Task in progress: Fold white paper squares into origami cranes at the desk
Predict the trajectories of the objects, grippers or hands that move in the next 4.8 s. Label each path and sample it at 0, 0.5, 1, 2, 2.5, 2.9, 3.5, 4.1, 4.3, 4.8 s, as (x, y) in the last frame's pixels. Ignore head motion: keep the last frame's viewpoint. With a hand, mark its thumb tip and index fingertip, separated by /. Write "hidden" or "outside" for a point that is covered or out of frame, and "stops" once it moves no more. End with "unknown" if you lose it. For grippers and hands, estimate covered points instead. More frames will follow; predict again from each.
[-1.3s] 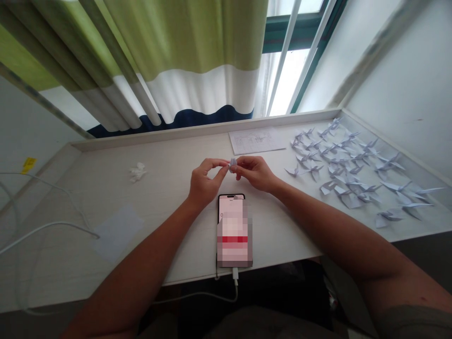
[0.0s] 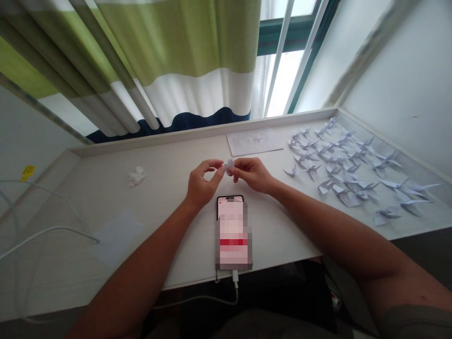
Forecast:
white origami crane: (230, 167) (228, 169) (228, 169) (221, 163) (224, 166) (234, 175) (231, 172) (225, 166) stops
left hand: (223, 167)/(223, 164) (222, 168)/(221, 170) (224, 168)/(223, 170) (226, 167)/(216, 160) (230, 170)/(220, 163) (235, 180)/(230, 164) (235, 176)/(231, 170) (231, 170)/(225, 167) stops
right hand: (226, 171)/(228, 174) (226, 173)/(228, 176) (227, 168)/(225, 169) (226, 172)/(224, 174) (232, 164)/(228, 163) (234, 168)/(235, 170) (229, 171)/(235, 175) (225, 170)/(226, 169) stops

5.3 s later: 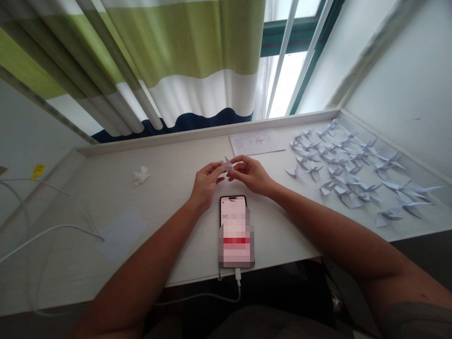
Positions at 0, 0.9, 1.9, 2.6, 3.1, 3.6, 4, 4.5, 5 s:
left hand: (229, 165)/(226, 166) (231, 163)/(229, 166) (234, 170)/(231, 171) (237, 172)/(229, 168) (232, 167)/(228, 166) (233, 171)/(228, 162) (235, 170)/(221, 163) (229, 163)/(229, 166) (229, 164)/(227, 170)

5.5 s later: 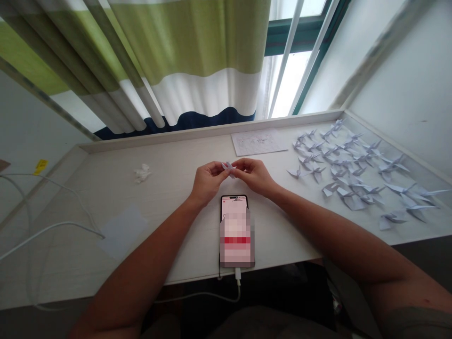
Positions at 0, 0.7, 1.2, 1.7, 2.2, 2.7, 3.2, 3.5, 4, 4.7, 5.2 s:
white origami crane: (229, 169) (230, 170) (228, 166) (229, 167) (227, 168) (229, 165) (228, 165) (228, 167) (233, 170) (298, 143) (294, 151)
left hand: (237, 170)/(231, 169) (234, 166)/(229, 168) (237, 169)/(233, 170) (234, 168)/(231, 169) (232, 167)/(228, 172) (232, 167)/(229, 163) (229, 168)/(227, 163) (225, 167)/(223, 162) (228, 167)/(222, 165) (289, 141)/(282, 138) (260, 146)/(258, 143)
right hand: (226, 170)/(229, 169) (229, 168)/(231, 168) (229, 166)/(231, 170) (230, 167)/(233, 171) (229, 169)/(230, 172) (229, 171)/(231, 169) (233, 164)/(234, 163) (233, 166)/(236, 166) (235, 170)/(241, 166) (298, 138)/(293, 139) (292, 149)/(292, 148)

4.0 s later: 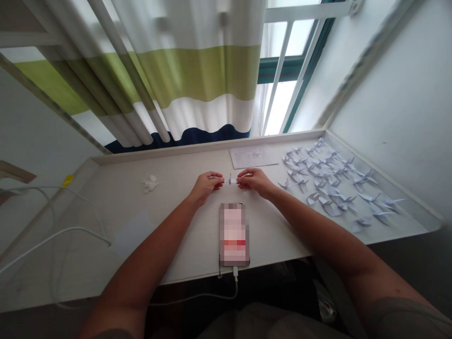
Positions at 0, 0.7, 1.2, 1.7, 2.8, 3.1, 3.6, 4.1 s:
white origami crane: (231, 182) (282, 162) (283, 165) (279, 169) stops
left hand: (227, 179)/(222, 177) (277, 159)/(272, 156) (254, 161)/(252, 159) (221, 173)/(222, 172) (202, 194)/(204, 192) (200, 194)/(204, 191) (200, 205)/(200, 194) (206, 218)/(201, 202)
right hand: (233, 182)/(238, 178) (283, 158)/(279, 158) (282, 164)/(281, 163) (275, 161)/(271, 156) (252, 185)/(249, 179) (253, 183)/(251, 178) (257, 192)/(253, 183) (259, 210)/(260, 194)

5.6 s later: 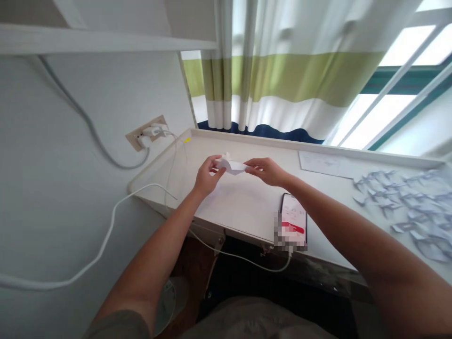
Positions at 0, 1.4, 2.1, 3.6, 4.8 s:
white paper square: (232, 167) (306, 175) (309, 177) (313, 174) (310, 171)
left hand: (226, 169)/(223, 157) (305, 173)/(300, 166) (314, 172)/(306, 175) (315, 169)/(307, 179) (315, 165)/(305, 174)
right hand: (244, 170)/(240, 169) (317, 174)/(317, 174) (320, 170)/(313, 175) (327, 163)/(318, 180) (313, 174)/(317, 188)

